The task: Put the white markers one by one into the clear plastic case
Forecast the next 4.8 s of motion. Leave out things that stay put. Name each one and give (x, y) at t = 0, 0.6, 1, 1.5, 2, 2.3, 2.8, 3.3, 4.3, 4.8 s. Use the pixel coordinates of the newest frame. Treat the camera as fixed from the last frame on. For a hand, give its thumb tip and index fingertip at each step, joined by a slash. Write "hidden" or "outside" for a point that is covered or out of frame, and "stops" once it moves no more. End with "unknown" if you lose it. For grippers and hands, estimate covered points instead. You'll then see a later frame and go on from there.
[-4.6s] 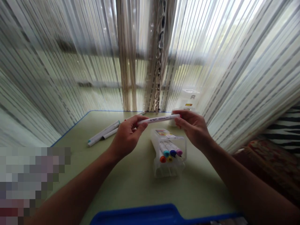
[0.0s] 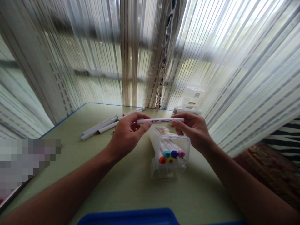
left hand: (153, 124)/(151, 121) (149, 119)/(151, 121) (150, 121)/(151, 121) (153, 122)/(152, 122) (150, 119)/(151, 122) (153, 121)/(152, 124) (147, 118)/(150, 119) (150, 120)/(151, 120) stops
right hand: (172, 123)/(172, 120) (173, 122)/(171, 120) (172, 122)/(171, 119) (173, 120)/(171, 120) (172, 122)/(170, 121) (174, 118)/(170, 121) (178, 115)/(171, 117) (172, 123)/(170, 118) stops

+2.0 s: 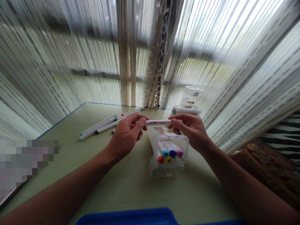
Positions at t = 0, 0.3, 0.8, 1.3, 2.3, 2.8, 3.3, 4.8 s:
right hand: (171, 121)/(169, 121) (173, 118)/(169, 120) (177, 114)/(170, 117) (170, 122)/(169, 118) (171, 121)/(169, 118) (171, 121)/(169, 119) (171, 121)/(169, 119) (175, 117)/(169, 119)

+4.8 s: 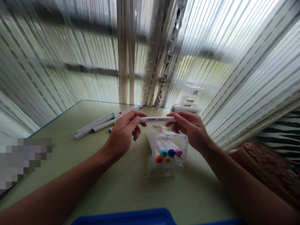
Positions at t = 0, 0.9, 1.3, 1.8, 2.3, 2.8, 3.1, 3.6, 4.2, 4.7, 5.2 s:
left hand: (142, 118)/(148, 118) (141, 117)/(148, 117) (142, 117)/(148, 116) (142, 116)/(148, 117) (148, 119)/(149, 117) (150, 120)/(149, 118) (150, 120)/(149, 117) (149, 120)/(150, 119) (150, 121)/(150, 119) stops
right hand: (174, 115)/(168, 117) (177, 115)/(170, 117) (177, 115)/(170, 117) (177, 115)/(170, 117) (176, 115)/(169, 116) (171, 120)/(168, 117) stops

